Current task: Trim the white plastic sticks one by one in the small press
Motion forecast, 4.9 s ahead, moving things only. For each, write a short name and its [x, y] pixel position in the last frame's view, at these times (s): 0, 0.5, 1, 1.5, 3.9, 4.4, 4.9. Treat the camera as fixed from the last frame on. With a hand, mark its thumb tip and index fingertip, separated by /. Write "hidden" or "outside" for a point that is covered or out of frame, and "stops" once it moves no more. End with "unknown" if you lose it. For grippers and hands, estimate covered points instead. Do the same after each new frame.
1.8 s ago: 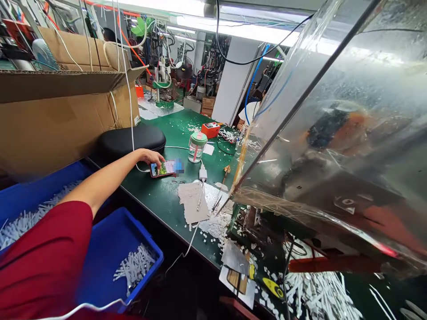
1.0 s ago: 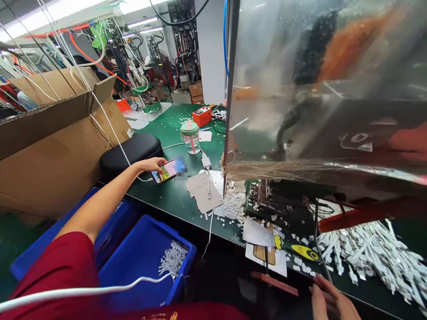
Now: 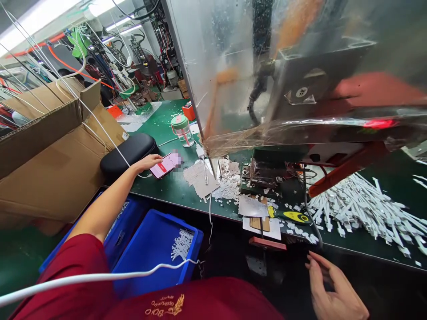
white plastic stick: hidden hidden hidden hidden hidden [416, 180] [265, 205]
right hand: [313, 261]/[312, 252] [312, 266]/[311, 259] [307, 262]/[305, 257] [305, 263]/[303, 258] [389, 190]/[383, 192] [406, 188]/[400, 188] [266, 196]/[269, 206]

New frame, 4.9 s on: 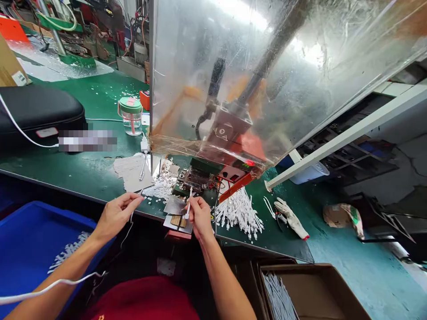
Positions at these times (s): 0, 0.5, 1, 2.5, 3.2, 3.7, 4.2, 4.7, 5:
white plastic stick: [189, 203] [181, 199] [180, 199] [163, 205] [154, 209] [155, 209] [164, 201] [173, 195] [177, 193]
white plastic stick: hidden hidden hidden [195, 209] [184, 203] [184, 199] stops
right hand: [191, 195]/[192, 204] [183, 189]/[184, 199] [184, 189]/[184, 198] [196, 202]/[198, 211] [185, 196]/[187, 204] [184, 192]/[187, 200] [185, 190]/[186, 199] [214, 203]/[212, 208] [251, 204]/[249, 204]

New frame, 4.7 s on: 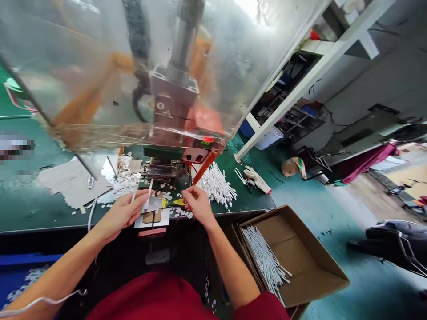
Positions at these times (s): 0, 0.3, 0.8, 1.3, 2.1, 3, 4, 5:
white plastic stick: [134, 195] [139, 191] [138, 199] [111, 212] [102, 221] [127, 201] [139, 192] [109, 226]
white plastic stick: [149, 194] [151, 194] [149, 204] hidden hidden hidden hidden hidden
white plastic stick: hidden hidden [225, 175] [158, 202] [153, 197] [152, 194] [150, 199] hidden
white plastic stick: hidden hidden hidden hidden hidden hidden [228, 160] [155, 196]
left hand: [151, 194]/[154, 194] [155, 190]/[155, 196] [155, 193]/[147, 207] [123, 197]/[124, 202] [119, 200]/[106, 221] [144, 197]/[144, 203] [157, 193]/[151, 204] [124, 202]/[132, 208]
right hand: [185, 189]/[185, 194] [224, 178]/[222, 179] [225, 179]/[225, 178] [158, 195]/[163, 204] [152, 190]/[156, 198] [149, 186]/[154, 195] [227, 162]/[227, 164] [152, 189]/[158, 196]

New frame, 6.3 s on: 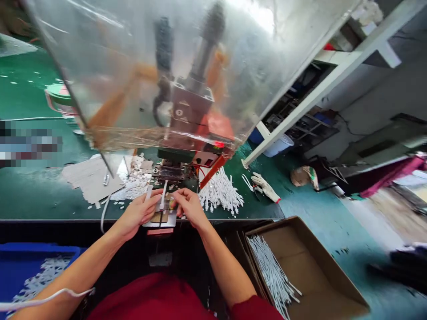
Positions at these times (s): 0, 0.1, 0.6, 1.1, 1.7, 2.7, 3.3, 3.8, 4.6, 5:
white plastic stick: hidden hidden hidden [241, 174] [188, 205] [167, 195] [168, 193] [169, 195] hidden hidden
left hand: [163, 195]/[165, 193] [164, 195]/[166, 193] [168, 192]/[169, 196] [168, 196]/[161, 209] [142, 197]/[140, 210] [143, 199]/[145, 211] [160, 192]/[164, 194] [171, 189]/[173, 197] [143, 200]/[149, 201] [140, 198]/[141, 211]
right hand: [177, 192]/[176, 197] [199, 192]/[198, 195] [233, 180]/[234, 182] [240, 173]/[241, 174] [191, 197]/[193, 202] [167, 186]/[170, 194] [169, 193]/[168, 197] [215, 189]/[213, 190] [172, 190]/[173, 199] [171, 188]/[171, 198]

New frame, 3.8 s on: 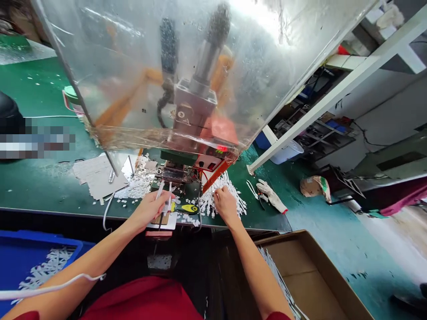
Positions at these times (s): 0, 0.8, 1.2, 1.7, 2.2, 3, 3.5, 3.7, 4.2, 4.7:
white plastic stick: hidden [172, 202] [170, 201] [170, 196] [168, 198] [170, 196] [159, 203] [147, 204] hidden hidden
white plastic stick: hidden hidden hidden hidden hidden hidden hidden hidden [187, 212] [174, 198]
left hand: [172, 190]/[173, 199] [143, 199]/[149, 201] [140, 198]/[140, 210] [141, 199]/[142, 210] [154, 198]/[143, 218] [175, 191]/[170, 203] [163, 201]/[156, 214] [153, 200]/[155, 206] [148, 197]/[148, 206] [143, 197]/[143, 208]
right hand: [217, 193]/[215, 194] [172, 191]/[173, 201] [171, 190]/[171, 199] [170, 186]/[170, 196] [169, 185]/[170, 194] [239, 197]/[238, 198] [237, 196]/[235, 197] [237, 194]/[237, 195] [187, 202]/[190, 211] [173, 190]/[175, 198]

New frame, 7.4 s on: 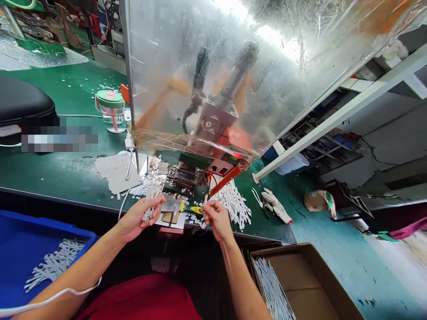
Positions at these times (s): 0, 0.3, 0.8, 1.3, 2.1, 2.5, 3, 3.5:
white plastic stick: [204, 209] [192, 204] [186, 198] [185, 198] [186, 196] [176, 203] hidden hidden
left hand: [162, 197]/[165, 202] [160, 199]/[162, 204] [160, 199]/[161, 205] [172, 198]/[158, 214] [193, 198]/[186, 205] [181, 200]/[175, 211] [162, 196]/[161, 205] [163, 199]/[163, 208]
right hand: [205, 203]/[206, 205] [192, 195]/[193, 203] [187, 189]/[189, 197] [187, 187]/[189, 196] [243, 215]/[241, 218] [245, 208]/[244, 212] [191, 194]/[193, 203] [188, 191]/[191, 199]

